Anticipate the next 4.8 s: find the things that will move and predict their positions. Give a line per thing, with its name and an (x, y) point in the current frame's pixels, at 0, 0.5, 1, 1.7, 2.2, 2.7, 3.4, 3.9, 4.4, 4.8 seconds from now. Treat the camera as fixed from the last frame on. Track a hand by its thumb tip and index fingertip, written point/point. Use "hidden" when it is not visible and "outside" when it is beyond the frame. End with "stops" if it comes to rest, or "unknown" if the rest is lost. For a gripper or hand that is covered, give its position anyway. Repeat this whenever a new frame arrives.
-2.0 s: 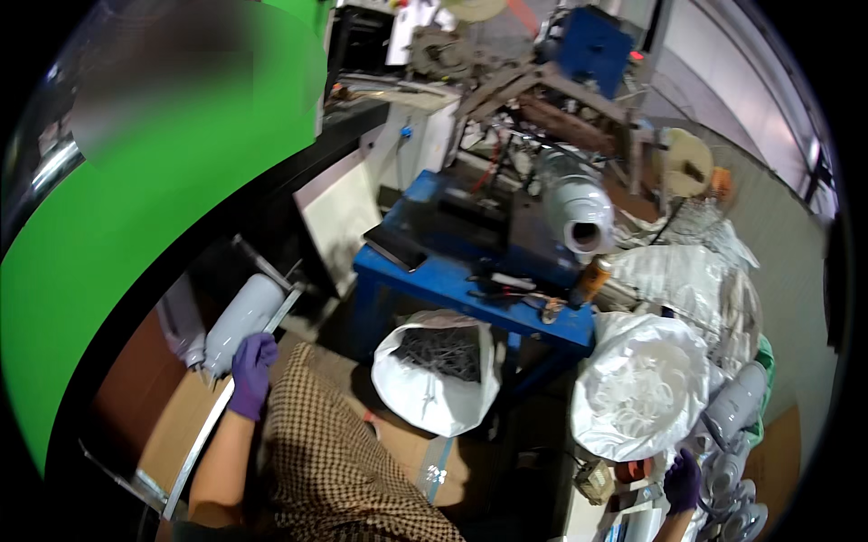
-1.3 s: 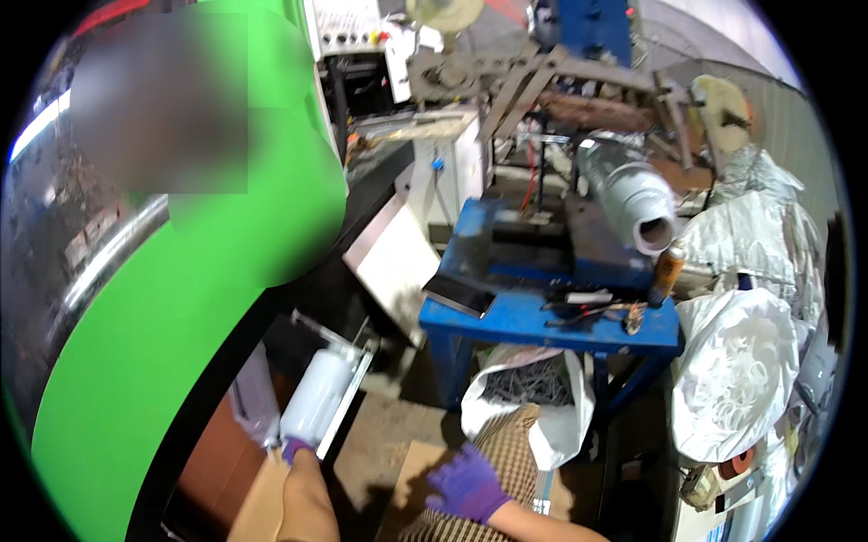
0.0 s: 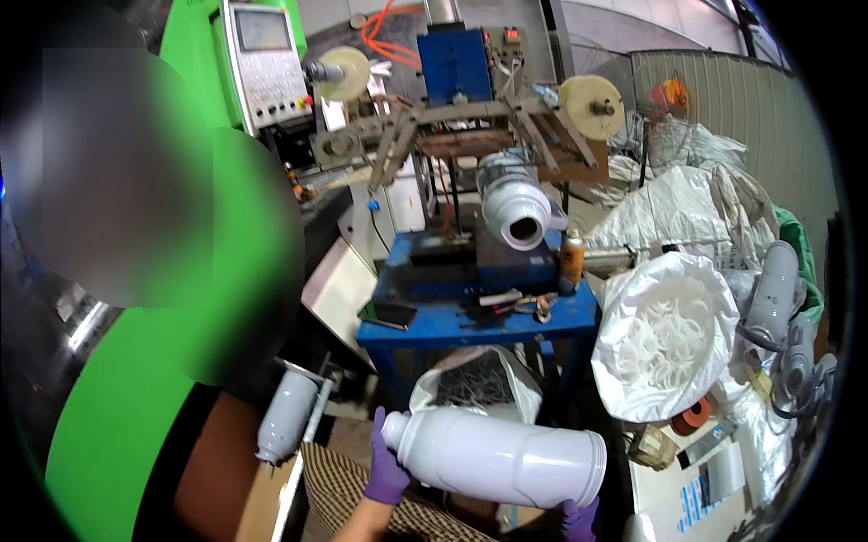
grey thermos shell: (495, 458) (473, 463) (474, 449) (483, 426) (466, 413) (472, 448) (465, 453) (487, 472) (646, 474) (633, 493)
translucent white sealing ring: hidden hidden hidden hidden hidden (639, 396) (494, 479) (469, 502) hidden hidden
small blue and white sticker: hidden hidden hidden hidden hidden hidden hidden hidden (688, 523) (707, 496)
left hand: (375, 426)/(392, 409) (357, 414)/(400, 396) (506, 496)/(506, 446) (521, 474)/(532, 454) (477, 438)/(455, 401) (487, 470)/(474, 432) (503, 484)/(503, 457) (482, 514)/(480, 481) outside outside
right hand: (558, 502)/(576, 487) (514, 517)/(522, 494) (492, 513)/(500, 484) (509, 494)/(506, 475) (642, 387)/(643, 377) (631, 409)/(636, 408) (486, 491)/(487, 485) (508, 524)/(512, 507) (678, 528)/(688, 523) (702, 506)/(704, 503)

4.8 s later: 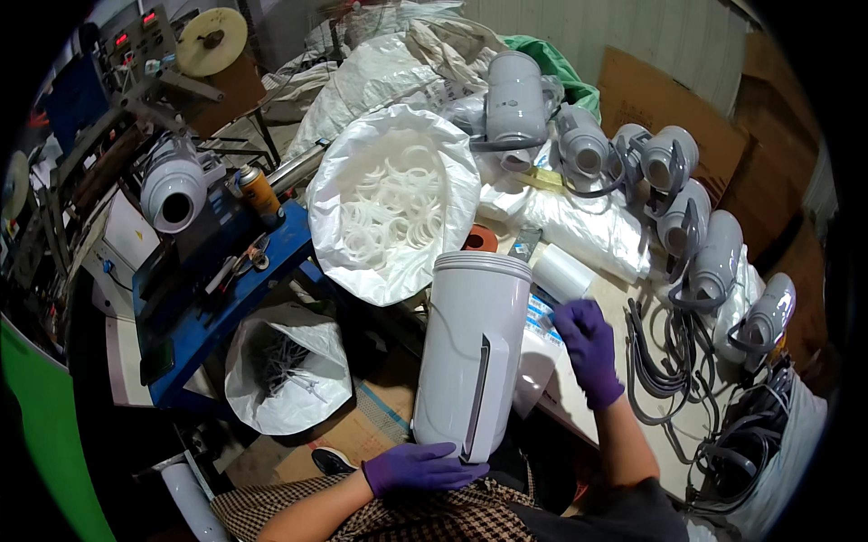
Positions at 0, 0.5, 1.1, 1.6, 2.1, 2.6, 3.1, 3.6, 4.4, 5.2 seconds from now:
grey thermos shell: (471, 355) (467, 356) (284, 428) (184, 445) (163, 228) (166, 175) (167, 188) stops
grey thermos shell: (174, 188) (174, 188) (174, 188) (182, 195) (374, 430) (364, 449) (378, 447) (318, 426) (337, 439) (323, 455)
grey curved carry handle: hidden hidden hidden hidden hidden hidden hidden hidden (479, 186) (262, 263)
small blue and white sticker: (553, 314) (496, 297) (307, 331) hidden hidden hidden hidden hidden hidden hidden
left hand: (440, 460)/(473, 469) (444, 454)/(478, 466) (273, 510)/(247, 469) outside/(205, 509) (198, 293)/(151, 253) (207, 216)/(220, 182) (372, 479)/(386, 455) (291, 429)/(276, 421) (230, 338)/(270, 317) (258, 373)/(261, 354)
right hand: (556, 327)/(556, 322) (501, 305)/(517, 285) (316, 302)/(334, 299) (227, 247)/(223, 225) (391, 445)/(395, 429) (391, 464)/(367, 450) (402, 299)/(407, 257) (611, 360)/(599, 346) (507, 258)/(490, 230) (347, 270)/(291, 276)

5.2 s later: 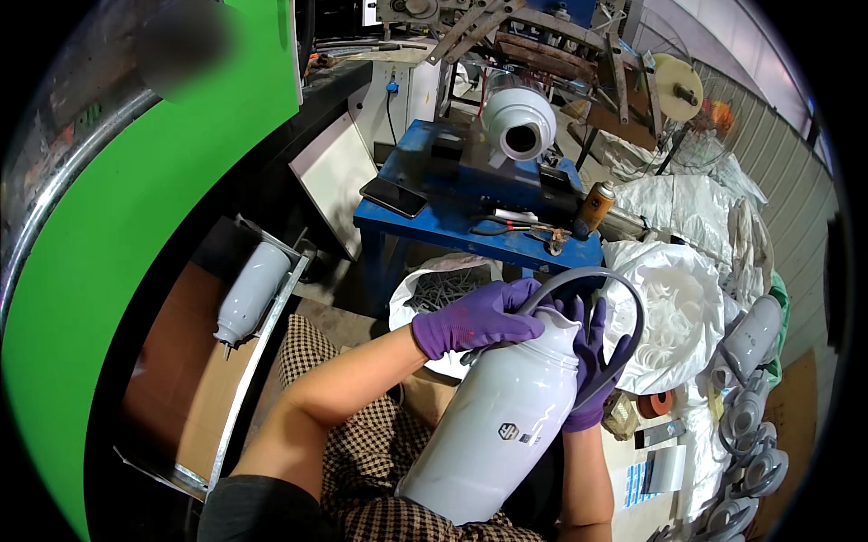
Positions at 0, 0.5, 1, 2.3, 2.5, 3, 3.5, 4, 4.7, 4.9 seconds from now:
grey thermos shell: (495, 420) (509, 429) (498, 413) (509, 420) (599, 432) (791, 401) hidden hidden (779, 404) (779, 404)
grey thermos shell: hidden (202, 343) (202, 343) (202, 343) (202, 343) (202, 343) (202, 343) (185, 333) (517, 399) (527, 390)
grey curved carry handle: (610, 275) (604, 419) (536, 280) (597, 271) hidden hidden hidden hidden hidden hidden
left hand: (542, 331)/(546, 319) (518, 407)/(515, 379) (514, 309)/(538, 302) (505, 293)/(527, 292) (478, 332)/(496, 334) (470, 365)/(480, 360) (247, 354)/(246, 352) (185, 348)/(191, 346) (395, 423)/(402, 383) (399, 398)/(404, 344)
right hand: (630, 337)/(598, 296) (583, 341)/(546, 299) (567, 350)/(561, 326) (581, 341)/(563, 317) (654, 380)/(647, 359) (763, 394)/(771, 400) (673, 438)/(677, 423) (592, 426)/(597, 406) (606, 396)/(587, 374) (546, 424)/(567, 414)

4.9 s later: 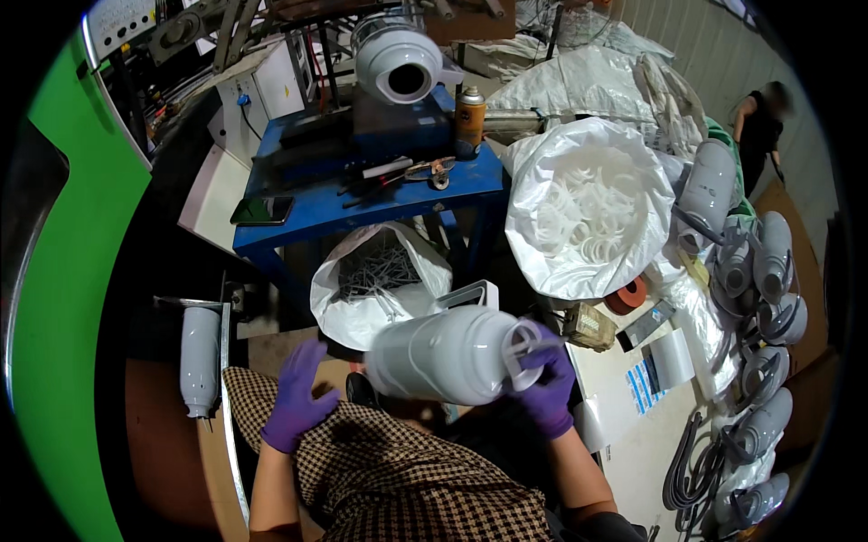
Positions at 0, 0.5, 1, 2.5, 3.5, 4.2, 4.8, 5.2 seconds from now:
grey thermos shell: (452, 355) (408, 393) (365, 339) (322, 294) (361, 382) (358, 375) (429, 381) (561, 364)
translucent white sealing ring: hidden hidden hidden hidden (530, 415) (440, 409) (438, 412) hidden
left hand: (349, 402)/(330, 348) (456, 420)/(440, 353) (448, 388)/(448, 361) (361, 316)/(318, 280) (426, 400)/(402, 357) (446, 408)/(446, 374) (446, 414)/(438, 386) (454, 463)/(489, 480)
right hand: (501, 374)/(519, 355) (462, 418)/(458, 362) (446, 413)/(439, 392) (566, 245)/(569, 228) (537, 426)/(543, 418) (448, 416)/(443, 413) (445, 435)/(435, 418) (632, 383)/(644, 374)

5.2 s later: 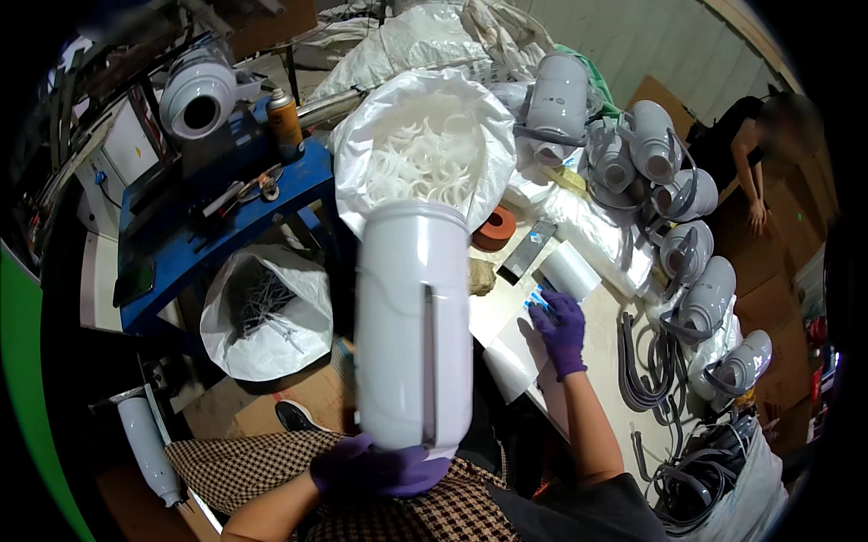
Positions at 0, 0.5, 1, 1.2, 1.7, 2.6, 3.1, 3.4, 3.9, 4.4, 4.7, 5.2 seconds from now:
grey thermos shell: (198, 93) (198, 93) (198, 93) (198, 93) (198, 90) (351, 398) (355, 386) (370, 382) (366, 394) (355, 406) stops
grey thermos shell: (415, 329) (407, 322) (399, 318) (389, 319) (200, 350) (181, 92) (187, 84) (217, 185) (254, 484) (166, 389) (161, 388) (115, 281)
small blue and white sticker: hidden (537, 307) (420, 250) (425, 229) hidden hidden hidden hidden (227, 435) hidden hidden hidden
left hand: (390, 454)/(428, 458) (384, 404)/(430, 430) (387, 420)/(423, 436) (369, 433)/(390, 420) (224, 465)/(193, 428) (211, 131)/(219, 91) (204, 142)/(220, 102) (209, 323)/(199, 251) (158, 450)/(144, 443) (127, 449)/(116, 436) (130, 456)/(119, 444) (103, 414)/(90, 402)
right hand: (535, 310)/(544, 297) (522, 299)/(523, 297) (420, 243)/(436, 220) (421, 225)/(432, 217) (210, 159)/(214, 121) (366, 413)/(363, 399) (368, 407)/(367, 392) (373, 404)/(371, 387) (376, 413)/(377, 398) (371, 417)/(373, 404) (371, 418)/(369, 404) (365, 419)/(359, 405)

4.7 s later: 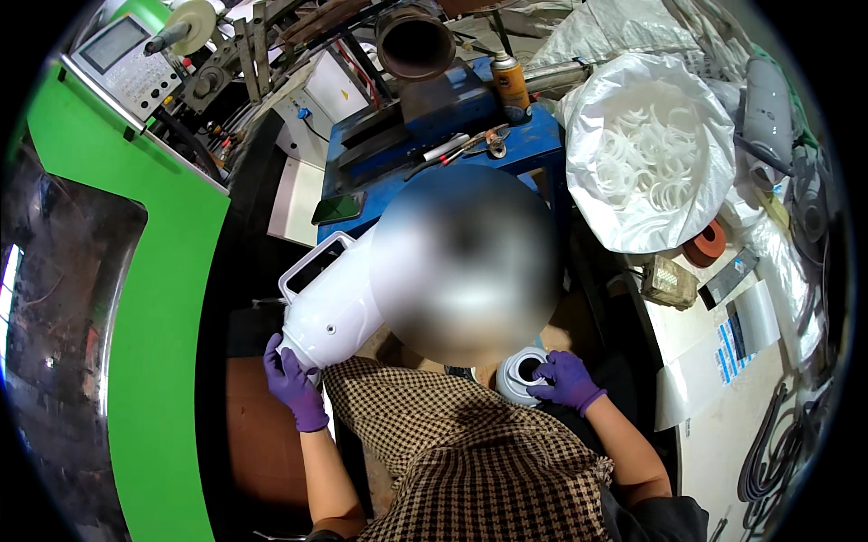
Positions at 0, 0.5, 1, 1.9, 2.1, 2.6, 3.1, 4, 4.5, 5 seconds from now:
grey thermos shell: (523, 375) (520, 376) (527, 375) (552, 384) (560, 379) (546, 363) (537, 333) (548, 369) (497, 367) (438, 408)
grey thermos shell: (346, 301) (327, 200) (429, 46) (421, 47) stops
grey curved carry handle: hidden hidden hidden hidden hidden hidden hidden (688, 131) (523, 146) (596, 455)
left hand: (285, 349)/(277, 336) (275, 308)/(264, 294) (449, 104)/(455, 82) (534, 394)/(568, 365) (541, 389)/(572, 369) (514, 368)/(528, 350) (501, 319)/(501, 305) (506, 203)/(560, 209) (458, 218)/(489, 223) (513, 394)/(511, 372)
right hand: (533, 393)/(537, 379) (527, 392)/(528, 377) (527, 391)/(529, 377) (568, 387)/(566, 369) (651, 266)/(657, 274) (691, 311)/(695, 299) unknown

